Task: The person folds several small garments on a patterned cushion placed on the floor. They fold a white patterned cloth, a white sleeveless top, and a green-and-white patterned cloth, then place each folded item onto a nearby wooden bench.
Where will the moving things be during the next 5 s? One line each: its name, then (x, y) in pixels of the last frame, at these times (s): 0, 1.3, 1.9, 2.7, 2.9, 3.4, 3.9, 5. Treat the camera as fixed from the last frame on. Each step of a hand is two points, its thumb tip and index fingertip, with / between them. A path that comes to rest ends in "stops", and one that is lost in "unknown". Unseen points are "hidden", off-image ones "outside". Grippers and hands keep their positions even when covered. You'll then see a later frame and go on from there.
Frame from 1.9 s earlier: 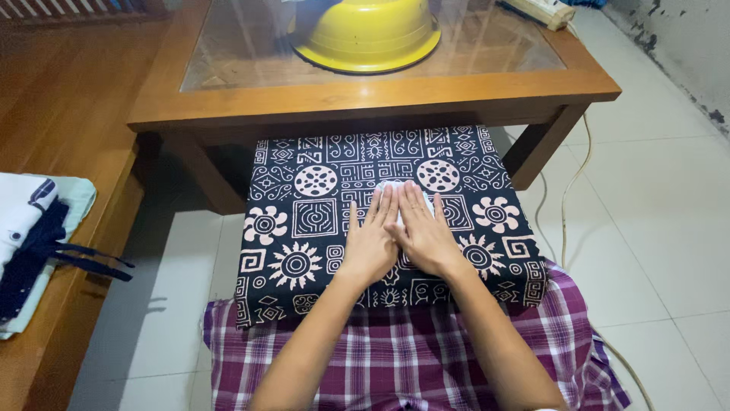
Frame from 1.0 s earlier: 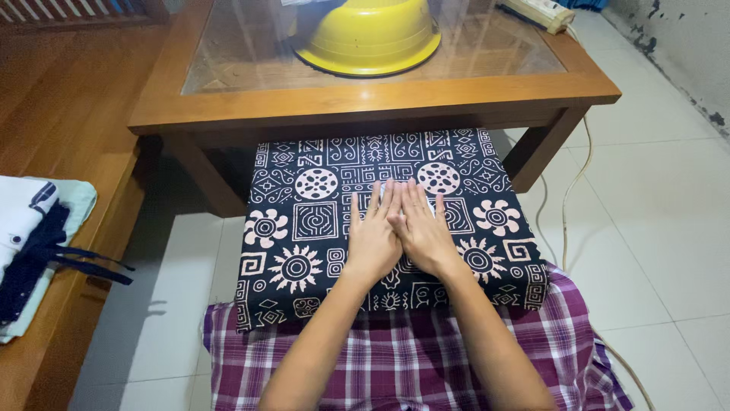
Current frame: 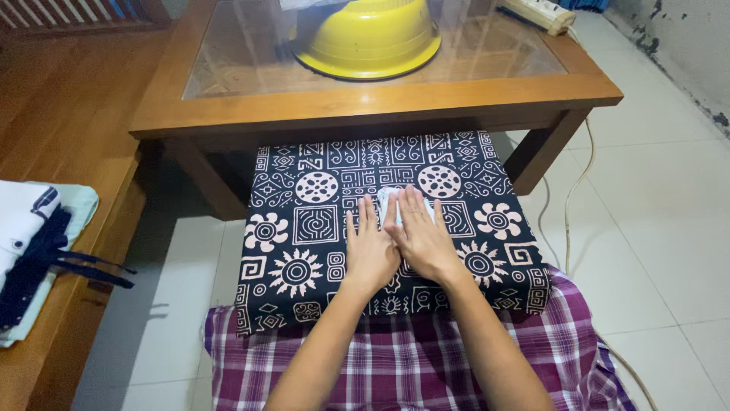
small folded white patterned cloth: (398, 210) (415, 206) (402, 209) (384, 209) (363, 209) (287, 221) (195, 260) outside
left hand: (397, 236)/(388, 193) (392, 199)/(369, 179) (387, 200)/(372, 176) (368, 204)/(351, 180) (343, 202)/(327, 200) (258, 222)/(255, 209) (154, 273)/(147, 254) outside
right hand: (387, 225)/(404, 190) (438, 199)/(423, 189) (427, 206)/(417, 191) (399, 198)/(401, 188) (377, 197)/(380, 184) (296, 209)/(299, 192) (195, 246)/(198, 229) outside

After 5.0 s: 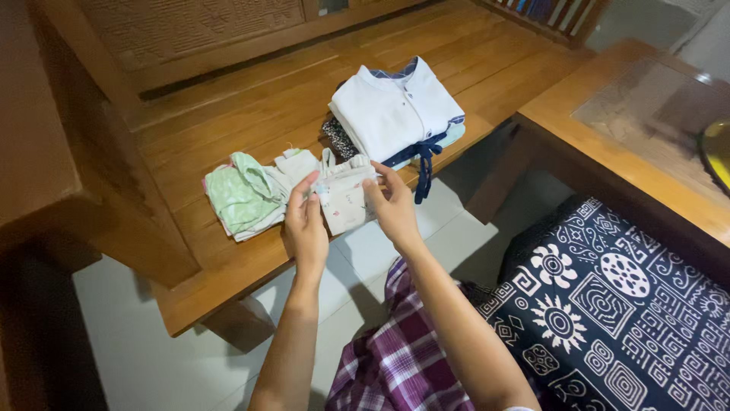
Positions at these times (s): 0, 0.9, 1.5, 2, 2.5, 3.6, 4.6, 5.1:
small folded white patterned cloth: (346, 200) (317, 193) (306, 189) (337, 183) stops
white sleeveless top: (298, 167) (298, 167) (298, 167) (267, 152) (286, 154) (513, 211) (725, 370) outside
green-and-white patterned cloth: hidden hidden hidden hidden (302, 166) (569, 250) outside outside
left hand: (314, 194)/(315, 173) (294, 168)/(290, 153) (269, 186)/(268, 157) (260, 164)/(263, 153) (289, 176)/(268, 142) (519, 242)/(557, 220) outside outside
right hand: (366, 183)/(370, 165) (330, 179)/(335, 163) (318, 177)/(323, 154) (297, 180)/(304, 151) (303, 171)/(302, 137) (556, 247)/(587, 211) outside outside

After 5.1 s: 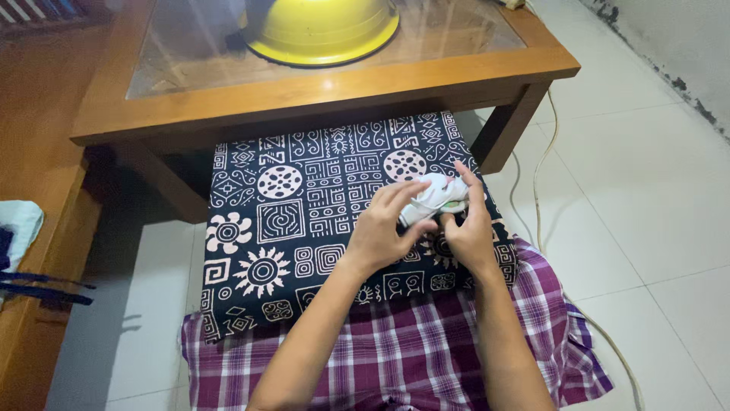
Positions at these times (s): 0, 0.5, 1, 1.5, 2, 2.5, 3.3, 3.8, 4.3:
white sleeveless top: (429, 198) (388, 198) (320, 195) (320, 194) (321, 192) (320, 193) (329, 176) (372, 176) (329, 160)
green-and-white patterned cloth: (449, 207) (414, 205) (415, 124) (403, 136) (408, 113) (321, 132) (323, 144) stops
left hand: (428, 226)/(423, 187) (378, 182)/(372, 174) (316, 192)/(284, 165) (316, 200)/(297, 179) (334, 211)/(307, 181) (332, 214)/(302, 183) (308, 177)/(284, 161) (381, 161)/(363, 142) (268, 130)/(259, 115)
right hand: (448, 212)/(457, 163) (417, 207)/(437, 145) (436, 123)/(441, 113) (412, 134)/(433, 115) (427, 59)/(426, 65) (367, 96)/(372, 87) (424, 102)/(410, 105) (378, 152)/(380, 124) (412, 142)/(407, 139)

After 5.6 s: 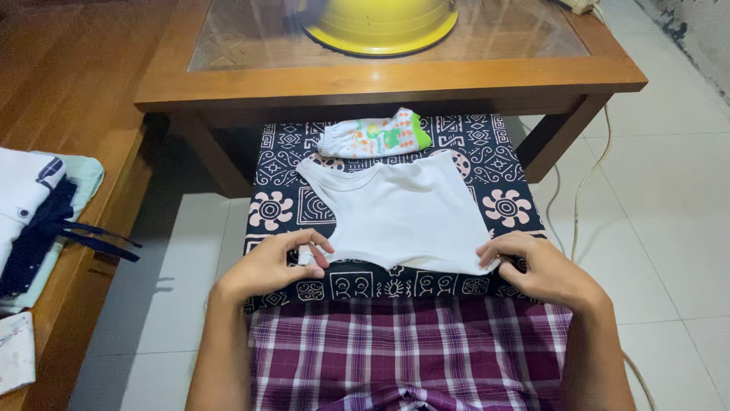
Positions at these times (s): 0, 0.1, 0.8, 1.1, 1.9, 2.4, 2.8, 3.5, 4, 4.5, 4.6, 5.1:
white sleeveless top: (399, 215) (398, 213) (398, 212) (404, 215) (411, 194) (408, 195) (405, 198) (404, 204) stops
left hand: (318, 273)/(326, 258) (322, 259)/(327, 243) (307, 168)/(302, 166) (320, 170)/(316, 162) (374, 142)/(369, 137) (392, 243)/(389, 213) (373, 261)/(373, 247) (305, 245)/(308, 235) (381, 223)/(382, 193) (347, 202)/(320, 175) (359, 195)/(340, 172) (388, 180)/(378, 149)
right hand: (501, 266)/(485, 261) (490, 247)/(480, 243) (452, 150)/(456, 142) (454, 158)/(462, 143) (462, 139)/(467, 137) (443, 208)/(446, 196) (453, 263)/(448, 254) (394, 263)/(384, 250) (391, 227)/(388, 194) (445, 206)/(473, 175) (433, 196)/(453, 162) (420, 172)/(437, 142)

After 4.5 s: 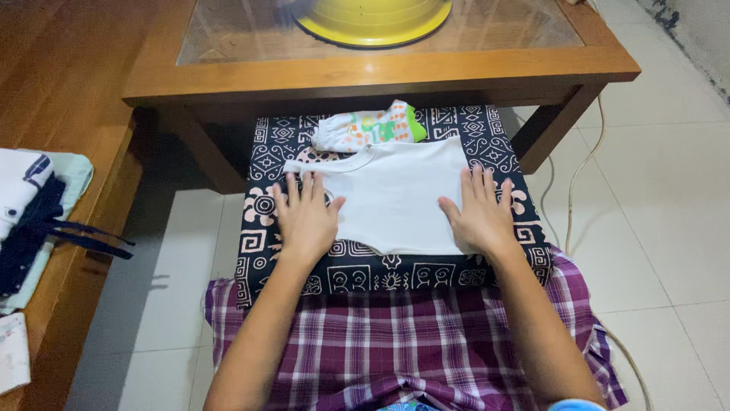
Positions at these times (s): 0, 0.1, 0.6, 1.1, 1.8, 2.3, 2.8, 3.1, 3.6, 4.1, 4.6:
left hand: (343, 197)/(314, 170) (355, 189)/(335, 166) (384, 173)/(373, 142) (391, 186)/(390, 158) (379, 205)/(368, 173) (382, 225)/(379, 192) (397, 257)/(399, 224) (391, 254)/(397, 234) (370, 233)/(378, 208) (365, 210)/(353, 178) (386, 183)/(381, 153)
right hand: (442, 199)/(469, 168) (429, 189)/(449, 155) (416, 165)/(433, 135) (398, 196)/(407, 163) (424, 202)/(439, 169) (422, 215)/(435, 181) (418, 213)/(434, 177) (405, 223)/(411, 189) (445, 205)/(464, 176) (403, 207)/(419, 172) (395, 188)/(402, 155)

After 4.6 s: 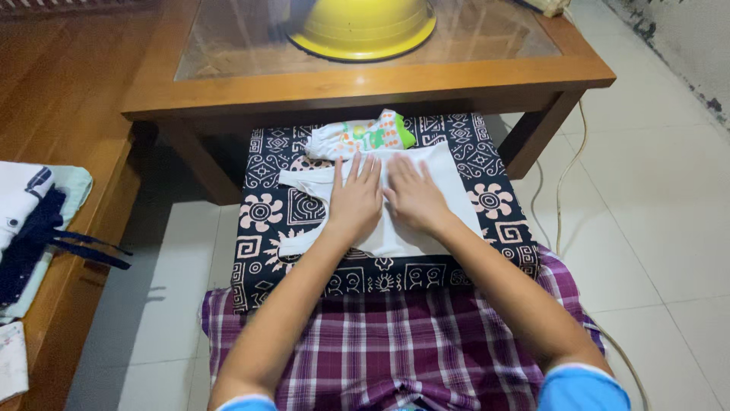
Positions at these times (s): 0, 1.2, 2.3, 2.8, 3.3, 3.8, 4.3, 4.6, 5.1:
white sleeveless top: (387, 204) (395, 201) (397, 214) (389, 215) (389, 215) (389, 215) (391, 209) (394, 206) (395, 202)
left hand: (379, 188)/(373, 159) (366, 160)/(366, 152) (369, 210)/(366, 200) (380, 209)/(375, 178) (347, 196)/(330, 168) (374, 211)/(370, 180) (389, 249)/(382, 239) (383, 233)/(383, 221) (375, 209)/(374, 188)
right hand: (387, 192)/(393, 161) (433, 156)/(433, 144) (456, 203)/(445, 196) (396, 206)/(400, 175) (426, 191)/(443, 165) (427, 195)/(436, 165) (407, 259)/(409, 237) (440, 243)/(434, 233) (464, 206)/(462, 201)

